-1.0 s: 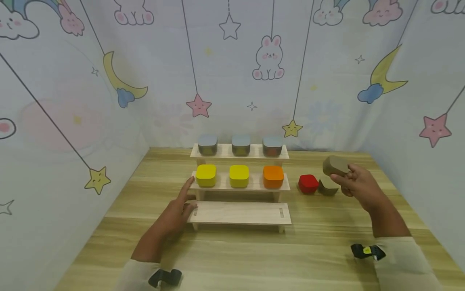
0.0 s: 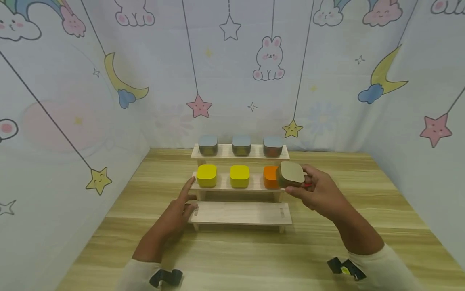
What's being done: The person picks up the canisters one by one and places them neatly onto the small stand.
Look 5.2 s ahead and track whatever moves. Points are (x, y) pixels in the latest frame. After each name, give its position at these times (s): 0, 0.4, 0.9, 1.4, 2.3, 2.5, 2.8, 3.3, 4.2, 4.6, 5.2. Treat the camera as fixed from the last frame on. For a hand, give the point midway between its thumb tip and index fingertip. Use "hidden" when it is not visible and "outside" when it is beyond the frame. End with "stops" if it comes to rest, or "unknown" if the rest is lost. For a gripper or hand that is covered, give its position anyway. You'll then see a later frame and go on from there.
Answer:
beige square canister: (291, 175) (263, 182) (230, 194) (213, 203) (204, 206) stops
right hand: (283, 180) (258, 190) (227, 201) (211, 207) (203, 208) (203, 210) (203, 210) (203, 209) (230, 214) (252, 220) (299, 215)

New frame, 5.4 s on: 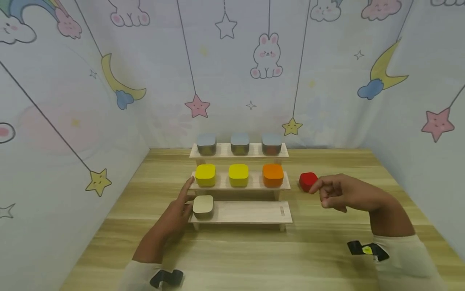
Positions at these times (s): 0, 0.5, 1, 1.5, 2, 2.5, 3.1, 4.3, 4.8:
beige square canister: (329, 183) (329, 183) (329, 183) (329, 183) (329, 183) (330, 183) (335, 172) (308, 161) (283, 169)
right hand: (311, 199) (327, 170) (333, 171) (328, 177) (325, 180) (328, 180) (331, 169) (301, 162) (277, 173)

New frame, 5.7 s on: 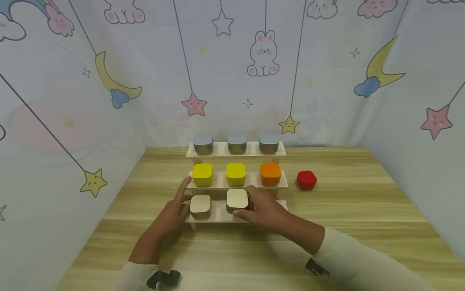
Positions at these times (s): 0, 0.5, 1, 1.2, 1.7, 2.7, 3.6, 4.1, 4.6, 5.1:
right hand: (233, 205) (232, 206) (231, 207) (231, 208) (232, 209) (269, 212) (301, 190) (306, 176) stops

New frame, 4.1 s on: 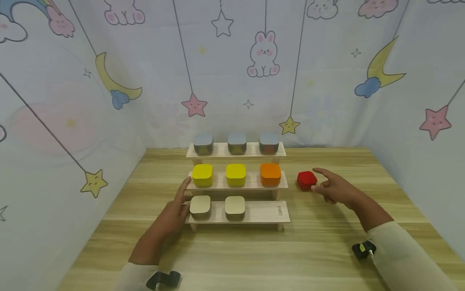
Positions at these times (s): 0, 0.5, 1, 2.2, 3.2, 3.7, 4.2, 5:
red square canister: (307, 180) (307, 180) (307, 181) (307, 178) (311, 197) (300, 204) (287, 206) (272, 206)
right hand: (307, 177) (304, 176) (304, 179) (306, 177) (306, 198) (294, 205) (281, 207) (267, 208)

